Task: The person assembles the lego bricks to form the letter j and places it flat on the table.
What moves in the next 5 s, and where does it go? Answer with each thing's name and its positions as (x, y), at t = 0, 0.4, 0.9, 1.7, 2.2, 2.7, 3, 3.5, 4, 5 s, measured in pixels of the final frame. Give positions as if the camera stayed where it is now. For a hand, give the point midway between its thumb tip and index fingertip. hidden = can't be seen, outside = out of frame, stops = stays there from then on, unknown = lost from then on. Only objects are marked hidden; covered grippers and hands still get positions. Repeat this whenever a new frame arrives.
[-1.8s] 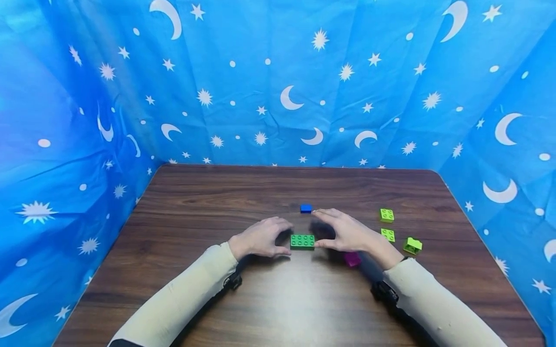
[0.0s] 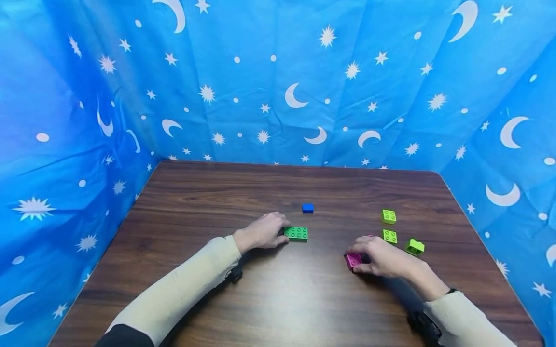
pink square lego brick: (354, 259) (353, 258) (343, 247) (322, 231) (313, 229) (310, 228) stops
right hand: (352, 262) (351, 260) (342, 248) (321, 233) (312, 231) (308, 228) (306, 228) (306, 231) stops

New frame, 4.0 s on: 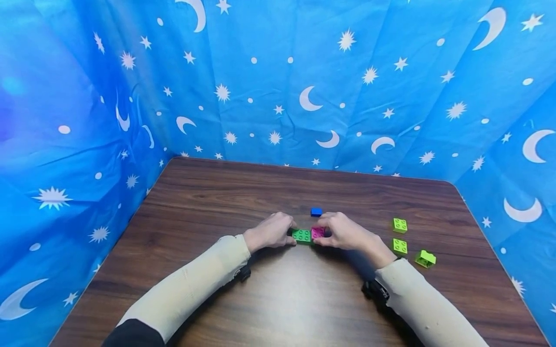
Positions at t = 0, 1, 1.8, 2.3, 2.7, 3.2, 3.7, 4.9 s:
black square lego brick: hidden hidden hidden (262, 246) (262, 246) (261, 246) (262, 247) (262, 235)
left hand: (301, 237) (302, 235) (293, 236) (280, 238) (274, 246) (271, 250) (270, 251) (271, 234)

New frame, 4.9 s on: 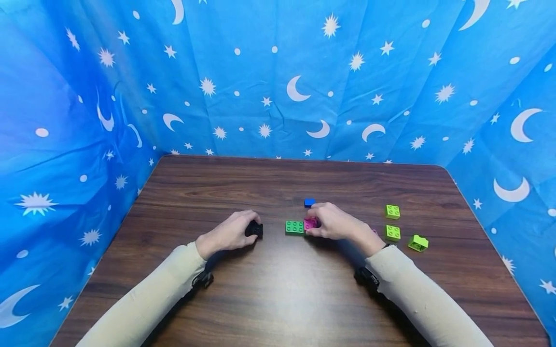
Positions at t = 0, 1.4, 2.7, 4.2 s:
black square lego brick: (255, 229) (276, 223) (284, 222) (285, 224)
left hand: (264, 229) (286, 222) (294, 221) (296, 224)

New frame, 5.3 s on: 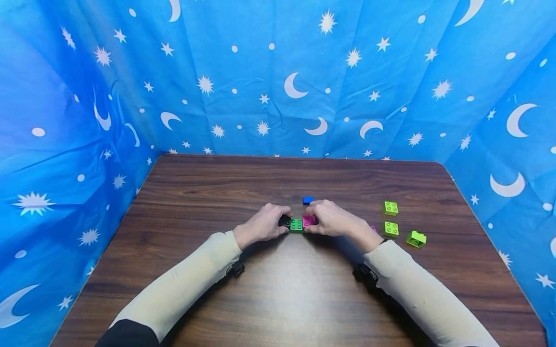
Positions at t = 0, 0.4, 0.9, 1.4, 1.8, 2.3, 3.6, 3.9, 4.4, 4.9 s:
right hand: (309, 225) (309, 225) (308, 225) (314, 218) (331, 204) (346, 196) (378, 197) (382, 198) (383, 202) (386, 203)

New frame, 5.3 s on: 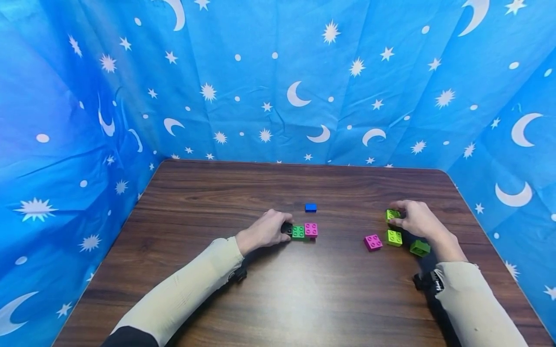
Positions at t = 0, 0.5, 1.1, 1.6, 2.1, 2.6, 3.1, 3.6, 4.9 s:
lime square lego brick: (394, 215) (392, 216) (386, 213) (380, 209) (374, 209) (365, 207) (356, 207) (344, 210) (321, 223)
right hand: (392, 214) (393, 216) (388, 211) (383, 208) (376, 208) (368, 206) (359, 207) (347, 210) (322, 223)

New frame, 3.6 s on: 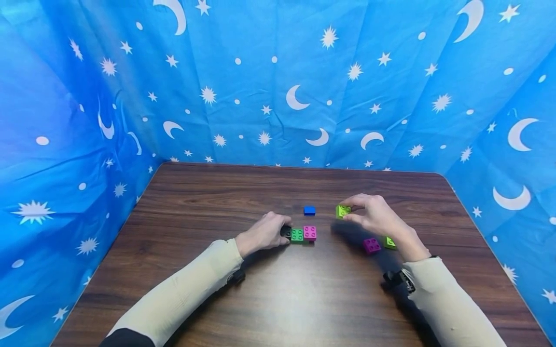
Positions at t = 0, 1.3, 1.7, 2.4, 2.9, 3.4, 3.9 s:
lime square lego brick: (343, 212) (320, 225) (315, 228) (312, 228) stops
right hand: (346, 212) (320, 225) (315, 228) (311, 228) stops

